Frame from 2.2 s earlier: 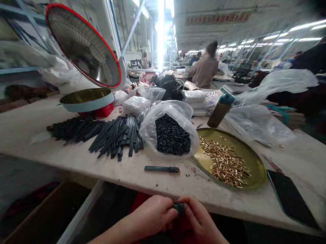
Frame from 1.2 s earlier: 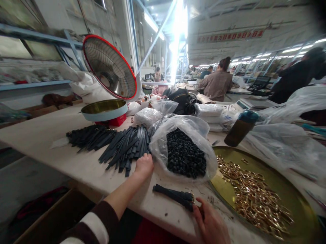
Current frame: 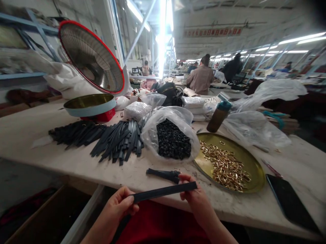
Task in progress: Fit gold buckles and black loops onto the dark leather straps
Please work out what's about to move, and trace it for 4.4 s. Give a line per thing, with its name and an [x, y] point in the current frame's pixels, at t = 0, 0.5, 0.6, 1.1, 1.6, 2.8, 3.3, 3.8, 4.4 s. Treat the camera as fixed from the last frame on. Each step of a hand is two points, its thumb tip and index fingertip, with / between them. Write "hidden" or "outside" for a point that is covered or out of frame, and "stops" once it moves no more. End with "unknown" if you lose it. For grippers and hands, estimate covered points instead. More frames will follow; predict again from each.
dark leather strap: [155, 194] [168, 191] [170, 191] [176, 206] [166, 195] [175, 200] [180, 181] [179, 181] [171, 191]
left hand: [135, 196]/[130, 200] [147, 188]/[142, 191] [147, 188]/[143, 191] [169, 217]/[176, 216] [174, 182]/[177, 183] [173, 201]/[174, 213] [182, 183]/[183, 186] [181, 180]/[181, 187] [176, 194]/[174, 194]
right hand: [183, 181]/[179, 177] [193, 188]/[191, 188] [194, 187]/[193, 188] [187, 181]/[187, 182] [181, 157]/[182, 159] [185, 190]/[184, 190] [196, 167]/[195, 171] [199, 159]/[201, 163] [174, 202]/[171, 198]

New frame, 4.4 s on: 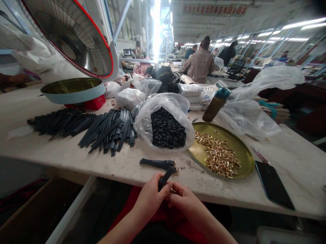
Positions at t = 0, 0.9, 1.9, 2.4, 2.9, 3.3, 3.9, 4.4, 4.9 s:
dark leather strap: [164, 181] [169, 191] [172, 195] [172, 194] [171, 194] [166, 189] [160, 166] [159, 172] [162, 163]
left hand: [169, 183]/[167, 183] [175, 192]/[174, 196] [174, 196]/[171, 204] [173, 197]/[171, 207] [172, 195]/[169, 203] [171, 192]/[167, 191] [164, 164]/[165, 170] [164, 171]/[164, 176] [164, 163]/[166, 168]
right hand: [167, 192]/[164, 188] [174, 183]/[170, 179] [176, 185]/[170, 187] [178, 187]/[175, 190] [176, 189]/[174, 192] [173, 184]/[171, 188] [174, 144]/[174, 143] [176, 148]/[175, 148] [173, 153]/[174, 158]

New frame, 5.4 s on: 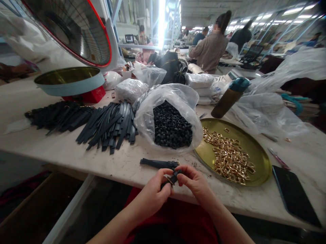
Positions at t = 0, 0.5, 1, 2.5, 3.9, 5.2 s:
dark leather strap: [169, 181] [172, 201] [169, 211] [168, 172] [162, 171] [162, 171]
dark leather strap: hidden hidden hidden hidden [149, 171] [175, 178]
gold buckle: [170, 182] [173, 197] [188, 202] hidden hidden hidden
small black loop: [176, 175] [177, 202] [175, 210] hidden hidden hidden
left hand: [171, 182]/[174, 176] [172, 200]/[172, 188] [172, 221]/[170, 215] [164, 161]/[161, 159] [157, 160]/[159, 162] [178, 176]/[174, 185]
right hand: [176, 177]/[176, 174] [177, 196]/[170, 196] [179, 202]/[183, 206] [174, 161]/[171, 162] [176, 130]/[176, 132] [212, 138]/[209, 139]

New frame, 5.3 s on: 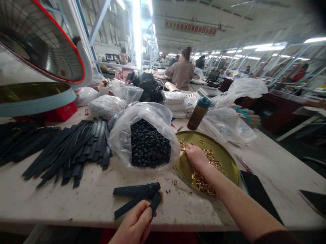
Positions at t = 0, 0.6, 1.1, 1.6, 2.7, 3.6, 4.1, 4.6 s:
dark leather strap: [153, 207] [144, 215] [145, 234] outside outside [153, 233] [153, 238] outside
gold buckle: hidden [157, 212] [166, 223] [159, 237] outside [149, 235] [150, 241] outside
left hand: [155, 206]/[153, 218] [154, 214]/[152, 220] [147, 235]/outside outside outside [153, 238]/outside outside outside
right hand: [189, 152]/[186, 154] [153, 224]/[156, 213] [164, 223]/[157, 219] [158, 232]/[148, 219] outside/[150, 243] [155, 230]/[159, 233] [156, 236]/[160, 238] outside

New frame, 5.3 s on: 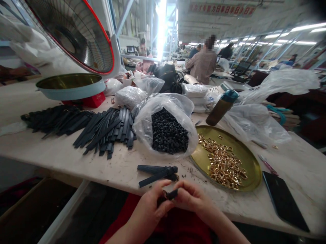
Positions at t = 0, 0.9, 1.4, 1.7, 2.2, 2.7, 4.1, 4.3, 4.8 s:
dark leather strap: [170, 195] [162, 183] [164, 201] [167, 203] [171, 208] [169, 216] outside outside [172, 234]
gold buckle: [166, 195] hidden hidden [166, 201] [173, 201] [186, 203] hidden hidden hidden
small black loop: hidden [170, 177] [171, 196] [171, 201] [174, 209] [175, 213] hidden hidden hidden
left hand: [171, 201]/[171, 190] [165, 184]/[169, 191] [167, 203]/[168, 215] [168, 209]/[175, 202] [171, 204]/[169, 193] [174, 224]/[176, 215] outside outside [169, 241]/outside
right hand: [176, 185]/[176, 191] [171, 180]/[172, 175] [174, 198]/[174, 196] [174, 201]/[171, 197] [174, 206]/[168, 199] [178, 205]/[181, 205] outside outside [180, 237]/[172, 234]

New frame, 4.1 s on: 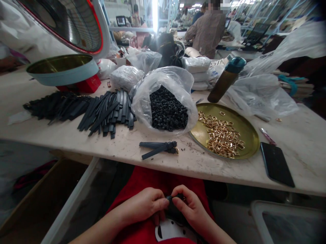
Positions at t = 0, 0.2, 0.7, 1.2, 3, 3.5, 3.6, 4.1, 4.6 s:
dark leather strap: [170, 199] [170, 201] [171, 191] [171, 169] hidden hidden hidden hidden hidden
dark leather strap: hidden hidden hidden hidden hidden hidden hidden [108, 109] [164, 160]
left hand: [170, 203]/[169, 208] [170, 203]/[167, 217] [168, 195]/[166, 205] [169, 174]/[170, 178] unknown
right hand: [173, 199]/[173, 201] [173, 201]/[172, 202] [177, 192]/[170, 190] [179, 170]/[173, 165] unknown

